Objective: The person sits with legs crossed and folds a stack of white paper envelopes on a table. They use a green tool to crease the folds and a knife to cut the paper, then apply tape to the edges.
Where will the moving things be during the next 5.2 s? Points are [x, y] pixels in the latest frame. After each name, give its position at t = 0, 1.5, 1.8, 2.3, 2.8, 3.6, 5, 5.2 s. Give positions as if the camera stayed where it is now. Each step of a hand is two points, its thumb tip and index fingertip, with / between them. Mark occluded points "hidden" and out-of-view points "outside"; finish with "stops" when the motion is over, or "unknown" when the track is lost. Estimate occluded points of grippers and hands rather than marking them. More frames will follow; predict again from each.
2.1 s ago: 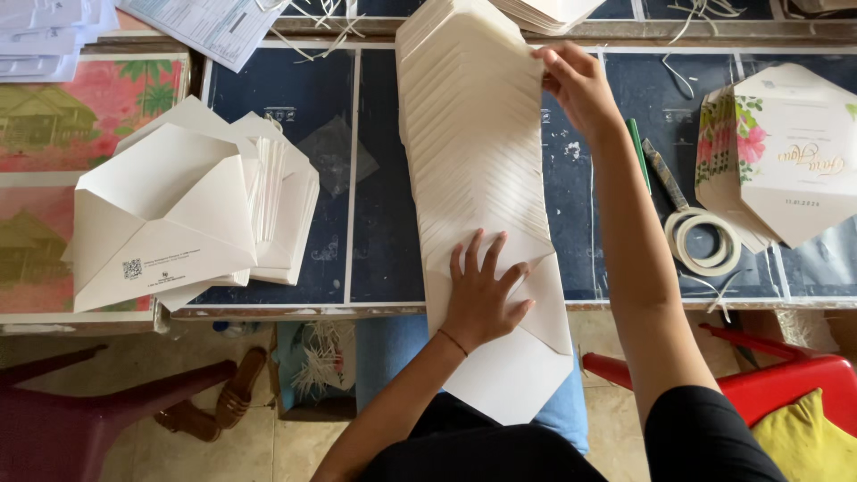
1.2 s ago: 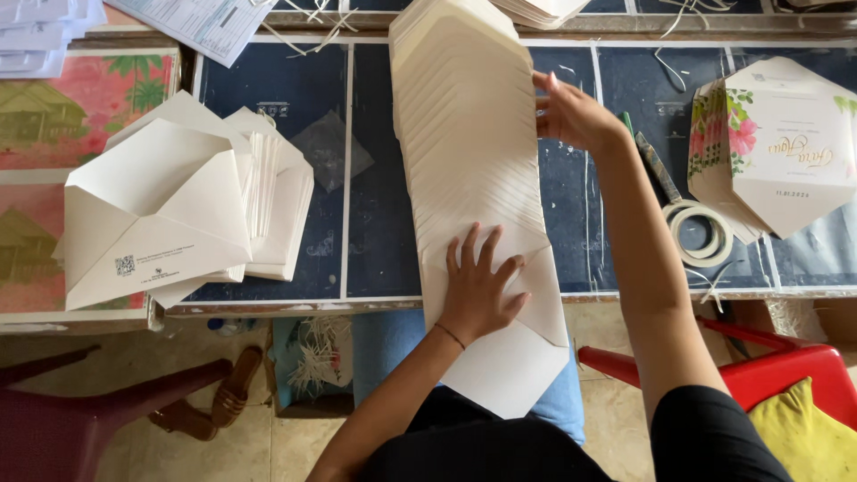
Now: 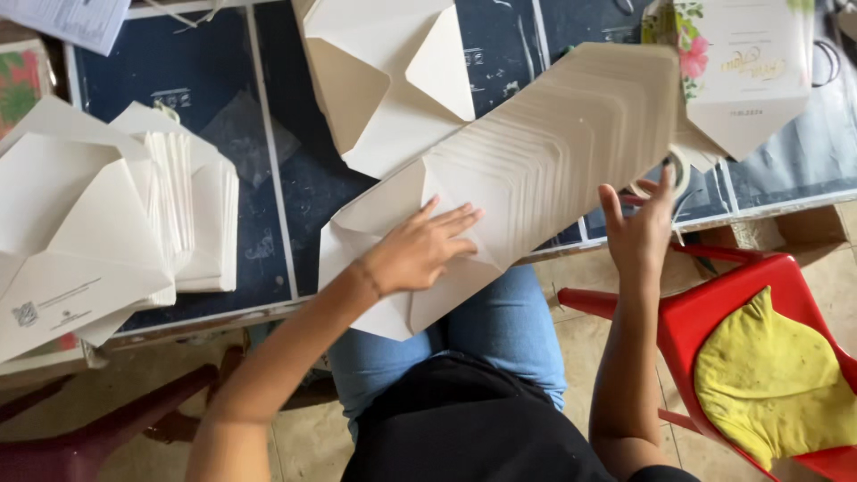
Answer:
left hand: [442, 281]/[473, 262] [472, 237]/[466, 226] [477, 258]/[463, 226] [469, 269]/[448, 232] [491, 257]/[478, 223] [477, 258]/[466, 224] [501, 248]/[488, 222] [510, 231]/[500, 217]
right hand: [603, 194]/[672, 173] [536, 204]/[525, 185] [526, 194]/[514, 190] [461, 220]/[459, 208] [542, 177]/[523, 186] [467, 212]/[457, 189] [511, 182]/[503, 185] [574, 155]/[563, 156]

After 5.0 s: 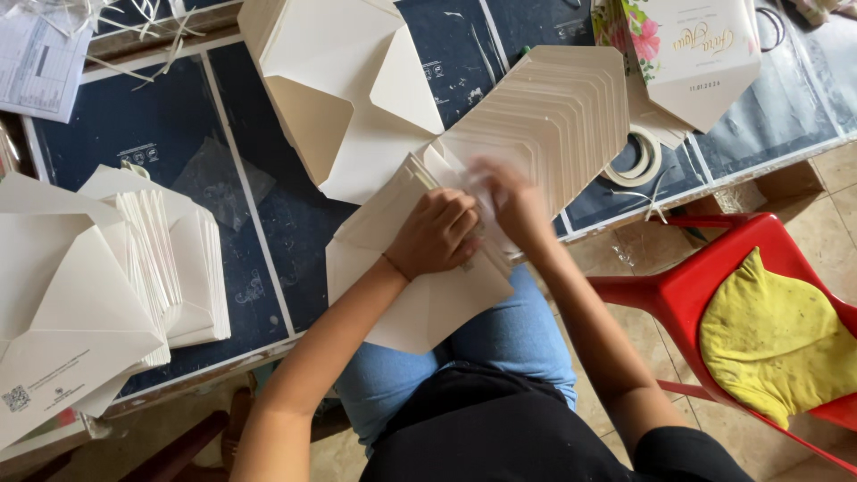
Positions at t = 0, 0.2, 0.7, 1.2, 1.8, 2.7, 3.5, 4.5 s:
left hand: [487, 253]/[471, 229] [493, 235]/[482, 222] [498, 227]/[492, 214] [494, 229]/[487, 220] [498, 226]/[495, 211] [514, 217]/[515, 195] [497, 244]/[499, 212] [525, 202]/[518, 195]
right hand: [487, 186]/[479, 191] [544, 152]/[534, 154] [478, 183]/[465, 168] [485, 182]/[458, 149] [540, 148]/[527, 150] [550, 150]/[538, 140] [460, 199]/[438, 171] [577, 136]/[566, 122]

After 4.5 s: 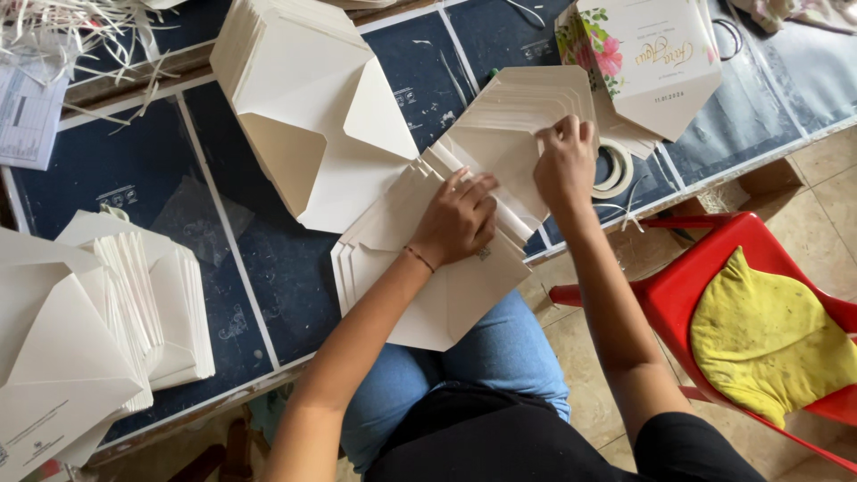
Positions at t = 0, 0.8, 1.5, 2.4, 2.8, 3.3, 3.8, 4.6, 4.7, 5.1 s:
batch of white envelopes: [465, 209] [471, 206] [472, 205] [473, 204] [466, 205] [464, 208] [475, 203] [484, 202] [479, 203] [478, 204]
left hand: [501, 221]/[494, 214] [513, 213]/[516, 197] [518, 210]/[519, 191] [520, 217]/[511, 201] [536, 195]/[537, 178] [542, 186]/[531, 183] [530, 195]/[520, 189] [533, 182]/[527, 182] [543, 175]/[537, 174] [555, 172]/[554, 157]
right hand: [548, 153]/[536, 140] [535, 132]/[518, 130] [532, 133]/[515, 124] [485, 187]/[457, 161] [552, 103]/[530, 99] [571, 104]/[570, 84] [509, 172]/[489, 154] [489, 171]/[479, 137] [528, 129]/[522, 125] [525, 102]/[554, 80]

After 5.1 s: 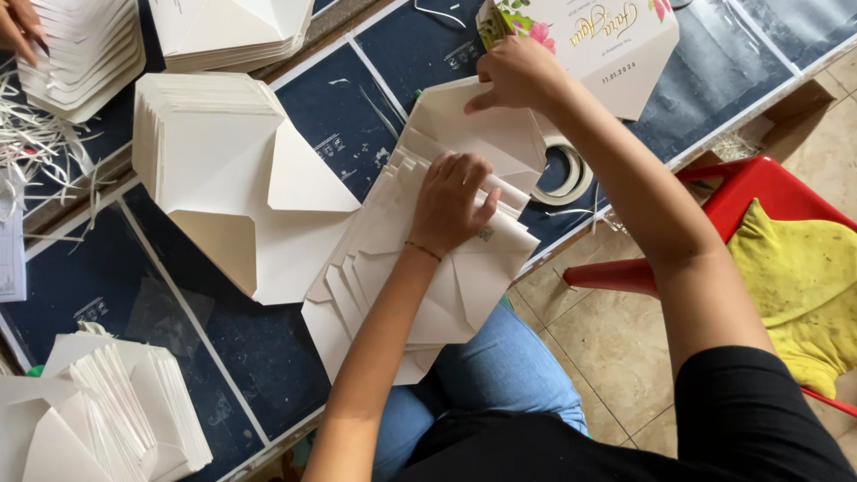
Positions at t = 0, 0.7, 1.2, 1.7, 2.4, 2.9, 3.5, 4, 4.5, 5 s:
batch of white envelopes: [426, 244] [424, 244] [422, 246] [419, 244] [415, 270] [407, 307] [403, 202] [357, 338] [366, 302] [355, 269]
left hand: [496, 197]/[491, 182] [499, 193]/[485, 182] [477, 206]/[466, 199] [506, 172]/[500, 148] [487, 229]/[477, 228] [285, 169]/[327, 131] [455, 433]/[381, 323] [333, 379]/[267, 322] [352, 369]/[279, 321] [375, 344]/[321, 335]
right hand: [453, 123]/[481, 89] [499, 152]/[514, 153] [430, 204]/[408, 172] [480, 102]/[450, 96] [474, 191]/[475, 158] [434, 320]/[443, 263] [479, 244]/[491, 213] [424, 349]/[401, 249] [434, 301]/[438, 240] [452, 277]/[436, 244]

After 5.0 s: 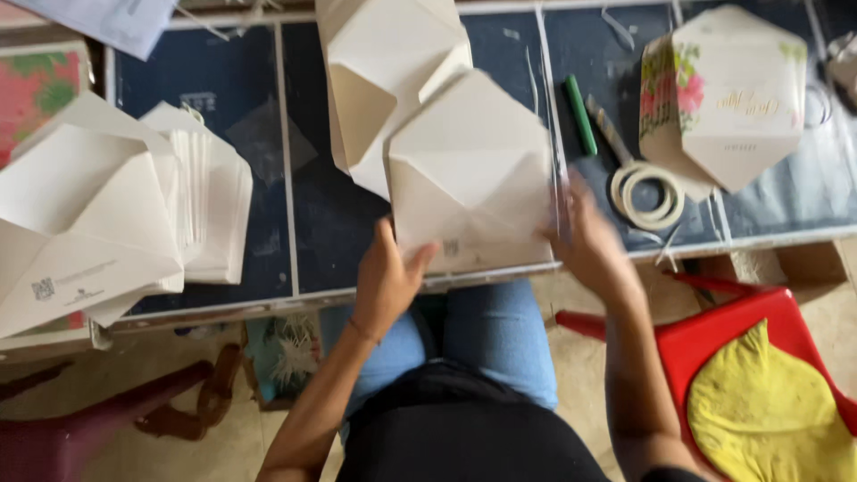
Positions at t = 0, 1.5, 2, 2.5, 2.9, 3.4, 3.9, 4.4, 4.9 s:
batch of white envelopes: [471, 181] [454, 192] [455, 195] [11, 199] [40, 223] [40, 223] [40, 223] hidden hidden
stack of unfolded white envelope blanks: [391, 70] [391, 70] [391, 70] [391, 70] [391, 70] [391, 70] [391, 70] [398, 86] [395, 110]
single white envelope: hidden hidden hidden [436, 195] [454, 190] [400, 260] [226, 238] [46, 215] [46, 215]
green creasing tool: [580, 115] [580, 115] [580, 115] [580, 115] [580, 115] [580, 115] [575, 107] outside [438, 39]
left hand: [442, 257]/[397, 227] [454, 119]/[432, 116] [470, 148]/[441, 137] [2, 341]/outside outside/[42, 315] [328, 262]/[299, 240] unknown
right hand: [549, 229]/[563, 189] [496, 211]/[514, 175] [538, 212]/[553, 185] [503, 209]/[516, 193] [514, 211]/[525, 197] [501, 214]/[500, 202] [574, 118]/[602, 116] outside [438, 71]/[432, 45]

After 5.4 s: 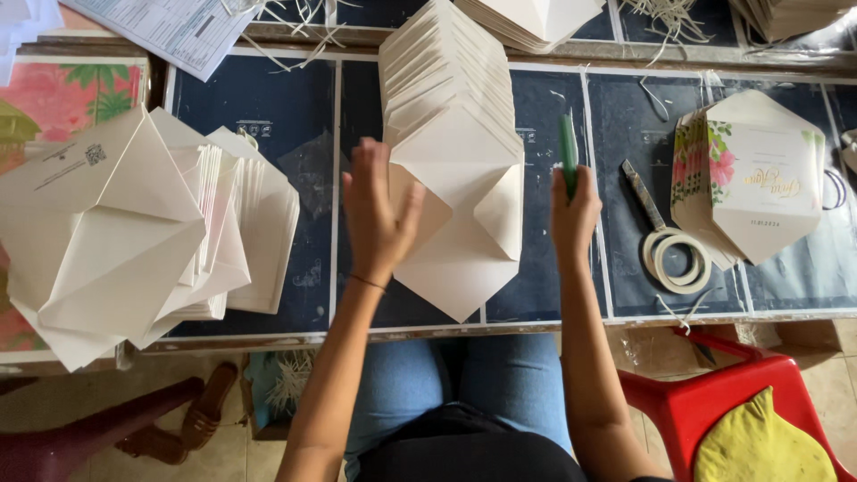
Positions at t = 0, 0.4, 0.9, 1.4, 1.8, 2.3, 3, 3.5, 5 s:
stack of unfolded white envelope blanks: [451, 167] [456, 170] [457, 171] [454, 176] [458, 178] [459, 190] [465, 197] [458, 201] [465, 216]
green creasing tool: [568, 153] [545, 201] [557, 142] [488, 112] [445, 52] [438, 135] [484, 72] [492, 91] [457, 78]
left hand: [423, 197]/[390, 156] [386, 200]/[387, 178] [502, 220]/[480, 178] [497, 227]/[481, 188] [503, 234]/[485, 194] [504, 264]/[487, 226] [505, 274]/[491, 228] [508, 275]/[488, 236] [505, 295]/[486, 205]
right hand: [553, 179]/[560, 175] [533, 228]/[524, 227] [555, 169]/[554, 161] [499, 142]/[490, 105] [446, 57]/[454, 76] [454, 152]/[454, 151] [491, 73]/[494, 71] [500, 120]/[499, 105] [459, 88]/[462, 84]

